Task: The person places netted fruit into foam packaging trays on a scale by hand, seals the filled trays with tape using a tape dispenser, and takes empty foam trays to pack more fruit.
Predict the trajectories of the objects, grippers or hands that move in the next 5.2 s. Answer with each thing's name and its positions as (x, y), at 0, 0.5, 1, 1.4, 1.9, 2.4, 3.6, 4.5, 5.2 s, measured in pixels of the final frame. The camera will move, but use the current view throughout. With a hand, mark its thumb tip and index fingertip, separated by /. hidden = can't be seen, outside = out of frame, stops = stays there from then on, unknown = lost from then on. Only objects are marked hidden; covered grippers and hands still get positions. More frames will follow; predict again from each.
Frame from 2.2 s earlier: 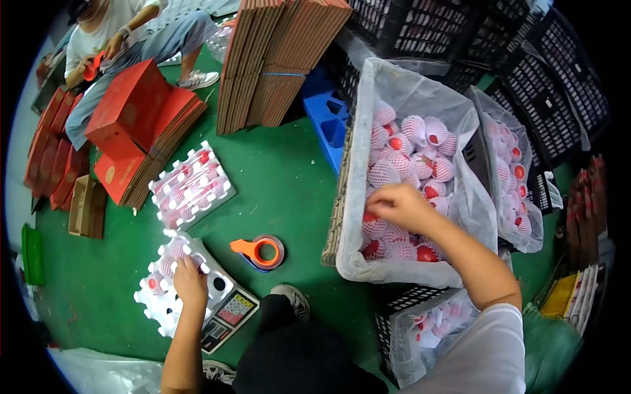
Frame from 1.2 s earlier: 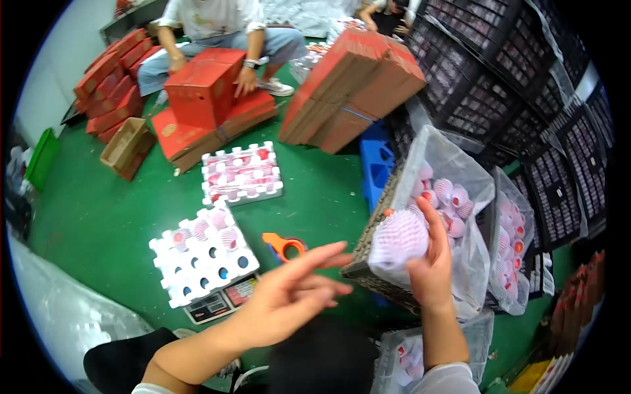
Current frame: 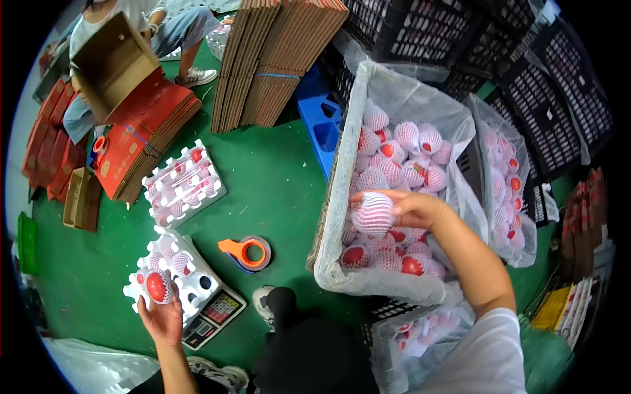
red fruit in foam net: (159, 287) (136, 298) (159, 279) (165, 270) (170, 281) stops
red fruit in foam net: (373, 213) (404, 180) (408, 156) (280, 207) (242, 301) (124, 298) (136, 292) stops
red fruit in foam net: hidden hidden hidden hidden hidden hidden (368, 222) (243, 280) (132, 314)
left hand: (143, 295)/(155, 273) (132, 304)/(130, 295) (162, 288)/(145, 271) (170, 284)/(169, 276) (259, 324)/(223, 271) (134, 296)/(120, 298) (217, 291)/(207, 263) (212, 265)/(261, 261) (141, 315)/(130, 307)
right hand: (392, 216)/(355, 201) (423, 169)/(398, 168) (433, 171)/(406, 146) (295, 225)/(287, 187) (267, 326)/(237, 274) (275, 287)/(251, 242) (381, 246)/(365, 191) (354, 254)/(341, 225) (354, 238)/(346, 215)

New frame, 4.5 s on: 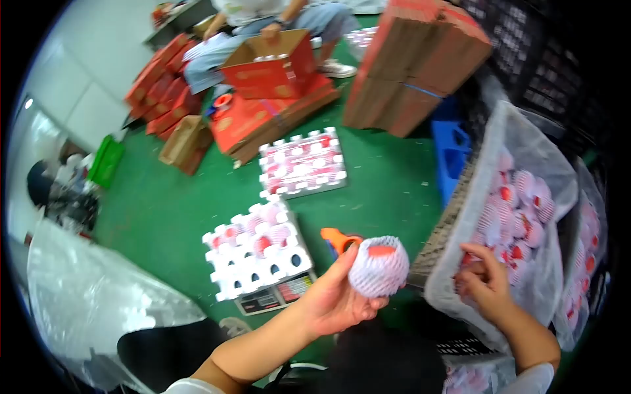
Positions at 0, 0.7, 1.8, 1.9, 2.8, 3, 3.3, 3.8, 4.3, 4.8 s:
red fruit in foam net: (379, 266) (206, 260) hidden hidden (223, 262) stops
red fruit in foam net: hidden hidden (463, 263) (466, 263) (330, 272) (252, 262) (234, 255) (242, 254) stops
red fruit in foam net: hidden hidden hidden hidden hidden hidden hidden (481, 271) (488, 254) (383, 272)
left hand: (348, 243)/(392, 255) (214, 264)/(206, 253) (261, 260)/(259, 244) (271, 261)/(270, 245) (295, 265)/(327, 255) (243, 265)/(243, 250) (236, 264)/(225, 249) (239, 271)/(239, 249) (341, 275)/(352, 245) (369, 301)/(367, 235)
right hand: (466, 276)/(464, 247) (468, 263)/(468, 239) (454, 271)/(473, 259) (459, 274)/(476, 259) (463, 286)/(479, 236) (466, 264)/(470, 229) (474, 251)/(475, 220) (484, 281)/(482, 260) (505, 259)/(480, 236) (457, 320)/(476, 260)

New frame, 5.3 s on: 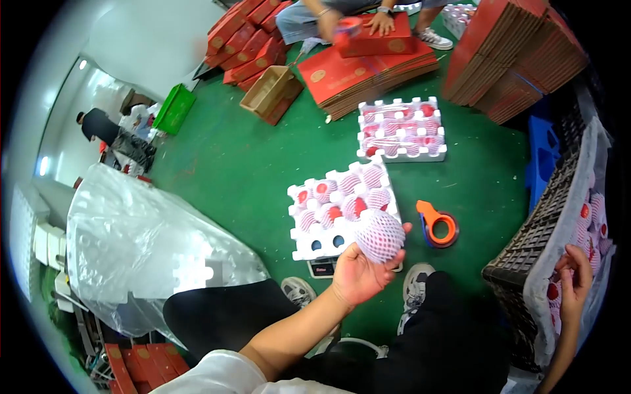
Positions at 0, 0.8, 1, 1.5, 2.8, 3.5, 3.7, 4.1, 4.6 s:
red fruit in foam net: (380, 236) (313, 240) (310, 242) hidden hidden hidden hidden hidden (309, 244)
red fruit in foam net: hidden hidden hidden (579, 250) (324, 234) (331, 237) stops
left hand: (363, 235)/(393, 221) (307, 252)/(308, 234) (307, 253)/(306, 235) (400, 249)/(410, 220) (336, 241)/(315, 225) (329, 246)/(326, 239) (331, 242)/(325, 220) (375, 243)/(387, 219) (292, 209)/(294, 197)
right hand: (563, 273)/(567, 249) (577, 257)/(579, 246) (544, 274)/(547, 259) (571, 272)/(596, 218) (575, 273)/(587, 237) (577, 249)/(581, 227) (575, 255)/(575, 255) (558, 259)/(558, 242) (589, 245)/(600, 220)

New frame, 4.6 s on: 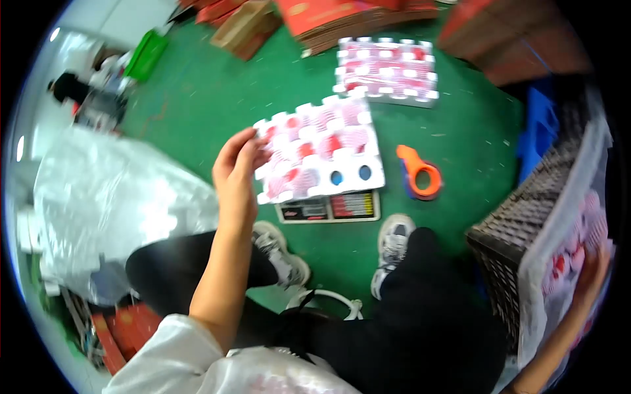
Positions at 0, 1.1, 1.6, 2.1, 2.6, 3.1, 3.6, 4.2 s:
red fruit in foam net: (595, 229) (506, 246) (396, 213) (339, 186) (324, 171) (331, 176) stops
red fruit in foam net: hidden (551, 243) (551, 243) (551, 244) (571, 243) hidden hidden (547, 230)
left hand: (250, 143)/(254, 129) (489, 284)/(523, 224) (380, 195)/(401, 196) (314, 169)/(340, 167) (325, 180)/(312, 156) (315, 168)/(308, 141) (227, 142)/(232, 132) (250, 147)/(257, 137)
right hand: (582, 240)/(595, 220) (551, 294)/(584, 263) (601, 238)/(604, 231) (540, 250)/(557, 242) (561, 251)/(573, 232) (549, 251)/(556, 236) (550, 243)/(551, 235) (565, 259)/(559, 203)

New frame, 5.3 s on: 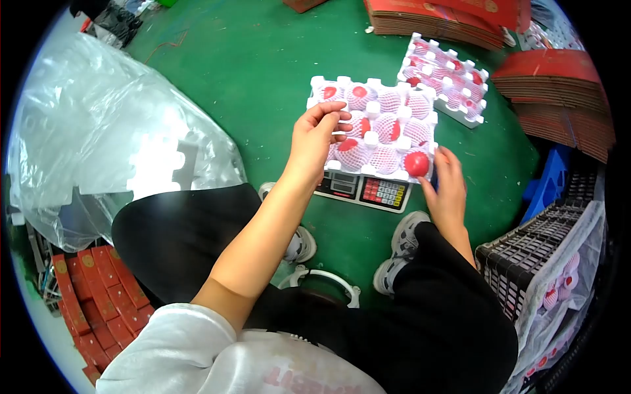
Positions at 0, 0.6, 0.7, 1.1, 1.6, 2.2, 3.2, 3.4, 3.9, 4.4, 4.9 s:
red fruit in foam net: (385, 159) (385, 159) (385, 159) (389, 158) (393, 158) (400, 157) hidden hidden hidden hidden hidden
red fruit in foam net: hidden hidden hidden hidden hidden (523, 264) (560, 337) (551, 280) (384, 159) stops
left hand: (336, 113)/(343, 106) (330, 108)/(337, 101) (340, 114)/(346, 106) (380, 168)/(387, 158) (389, 175)/(406, 150) (401, 169)/(407, 136) (549, 291)/(562, 291) (472, 216)/(487, 215) (196, 233)/(211, 197) (194, 262)/(214, 226) (176, 252)/(195, 214)
right hand: (431, 178)/(438, 153) (437, 251)/(443, 241) (438, 251)/(444, 241) (449, 277)/(458, 265) (554, 291)/(555, 285) (521, 273)/(533, 267) unknown

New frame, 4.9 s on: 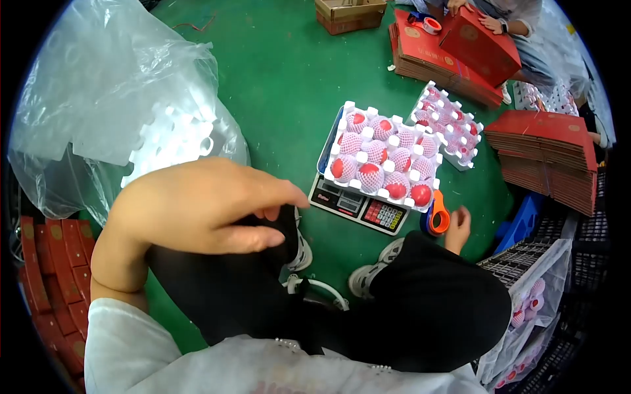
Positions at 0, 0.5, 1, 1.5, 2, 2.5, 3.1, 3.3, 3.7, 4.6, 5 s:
red fruit in foam net: (350, 143) (350, 143) (350, 143) (350, 143) (350, 143) (355, 143) (364, 121) (358, 116) (358, 141) hidden hidden
red fruit in foam net: (384, 128) (384, 128) (384, 128) (384, 128) (384, 128) (384, 128) (384, 128) (384, 128) (384, 128) (412, 135) (420, 150)
red fruit in foam net: hidden hidden hidden hidden hidden hidden hidden hidden hidden (558, 309) (524, 306)
left hand: (274, 240)/(298, 203) (295, 205)/(306, 180) (325, 202)/(332, 177) (325, 190)/(333, 173) (351, 139)/(357, 131) (350, 151)/(364, 133) (371, 132)/(367, 114) (362, 108)/(363, 119) (355, 150)/(360, 134) (409, 141)/(422, 125) (440, 135)/(436, 148)
right hand: (450, 214)/(457, 207) (424, 220)/(442, 213) (423, 219)/(434, 217) (383, 185)/(383, 174) (400, 204)/(402, 190) (437, 226)/(440, 217) (428, 165)/(426, 163) (430, 165)/(426, 162) (432, 176)/(427, 158) (529, 321)/(538, 314) (518, 312)/(526, 302)

